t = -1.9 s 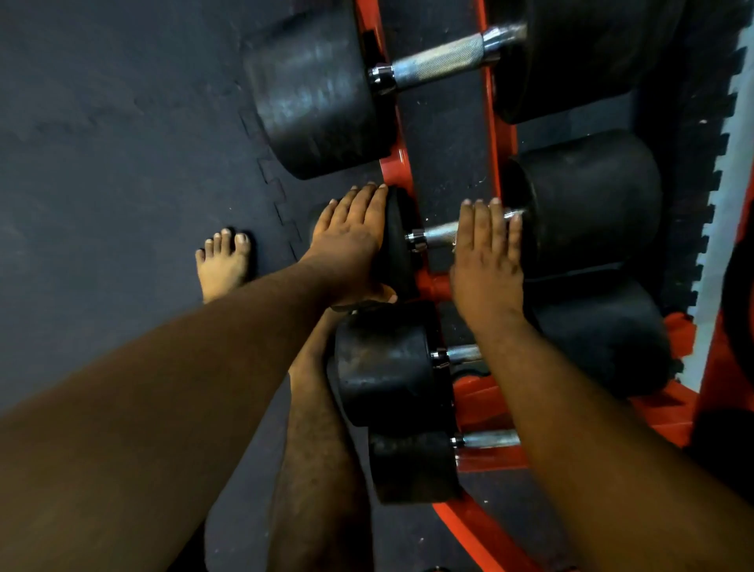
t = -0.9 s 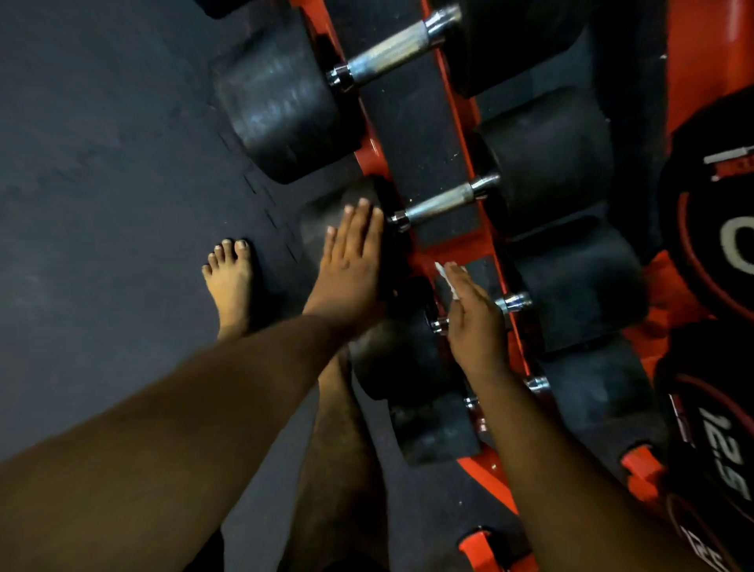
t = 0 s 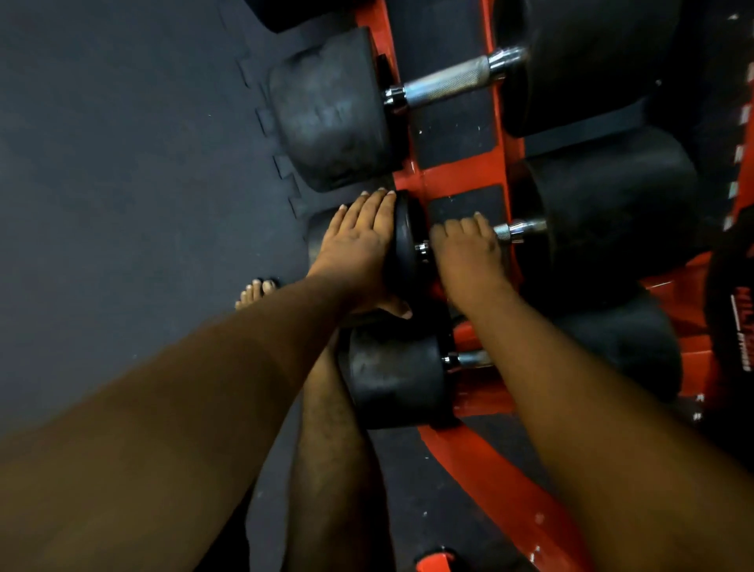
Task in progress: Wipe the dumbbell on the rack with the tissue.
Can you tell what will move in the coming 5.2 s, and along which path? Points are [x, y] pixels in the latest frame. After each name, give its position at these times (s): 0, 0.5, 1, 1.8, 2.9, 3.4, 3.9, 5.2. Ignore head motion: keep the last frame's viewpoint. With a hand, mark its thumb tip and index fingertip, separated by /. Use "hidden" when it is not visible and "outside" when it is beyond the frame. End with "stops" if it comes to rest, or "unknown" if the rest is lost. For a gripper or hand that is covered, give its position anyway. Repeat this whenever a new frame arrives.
white tissue: hidden hidden hidden [435, 259] [495, 233] [468, 239] [443, 245] [492, 231]
right hand: [450, 252]/[446, 246] [451, 247]/[445, 237] [464, 259]/[457, 238] [450, 280]/[433, 251] [508, 204]/[502, 219] unknown

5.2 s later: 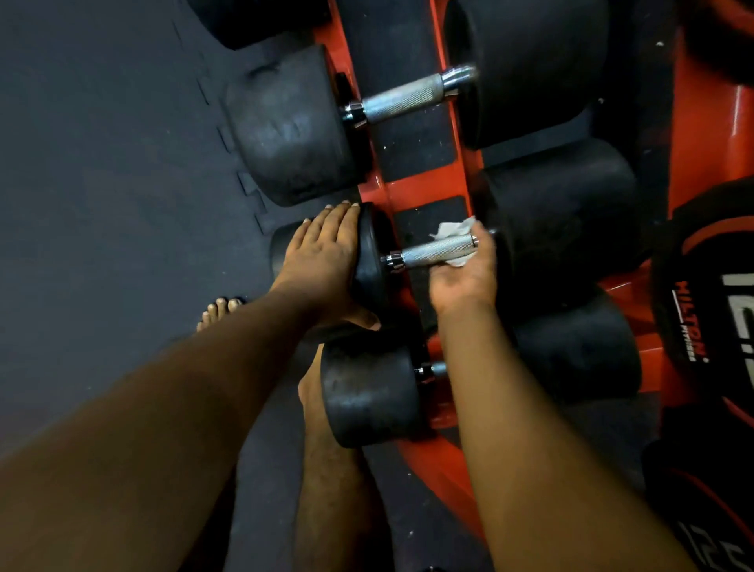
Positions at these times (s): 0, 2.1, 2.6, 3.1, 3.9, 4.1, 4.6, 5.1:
white tissue: [456, 239] [471, 360] [456, 365] [440, 371] [441, 355] [430, 356] [467, 343] [450, 396]
left hand: [382, 330]/[350, 199] [416, 435]/[394, 331] stops
right hand: [466, 225]/[461, 219] [474, 359]/[472, 352] unknown

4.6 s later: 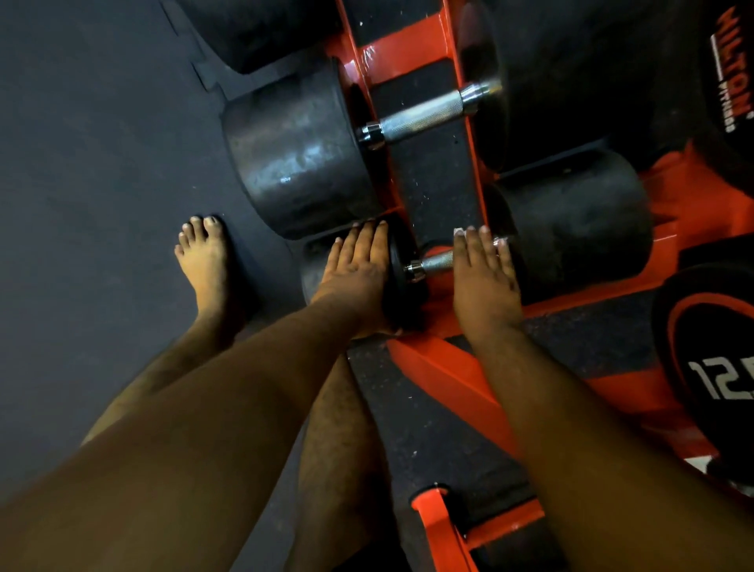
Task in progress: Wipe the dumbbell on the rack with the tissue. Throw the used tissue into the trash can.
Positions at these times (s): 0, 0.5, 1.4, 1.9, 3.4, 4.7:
white tissue: [459, 232] [441, 285] [443, 302] hidden hidden hidden
left hand: [402, 330]/[376, 217] [405, 330]/[376, 217] [436, 350]/[407, 278] unknown
right hand: [477, 272]/[468, 228] [429, 307]/[429, 284] [438, 332]/[437, 298] unknown

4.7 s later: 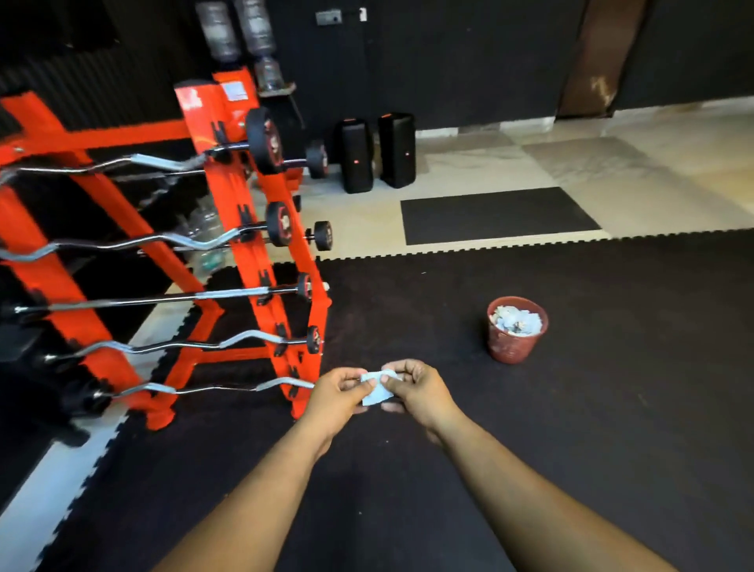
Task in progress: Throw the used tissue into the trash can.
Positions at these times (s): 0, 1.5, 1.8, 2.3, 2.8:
white tissue: [378, 387] [536, 255] [547, 247] [537, 246] [528, 269]
left hand: [372, 385]/[366, 376] [526, 255]/[526, 255] [536, 249]/[535, 249] [528, 249]/[527, 249] [521, 270]/[520, 271]
right hand: [384, 379]/[384, 375] [546, 254]/[547, 256] [556, 245]/[558, 247] [546, 244]/[548, 243] [534, 268]/[535, 267]

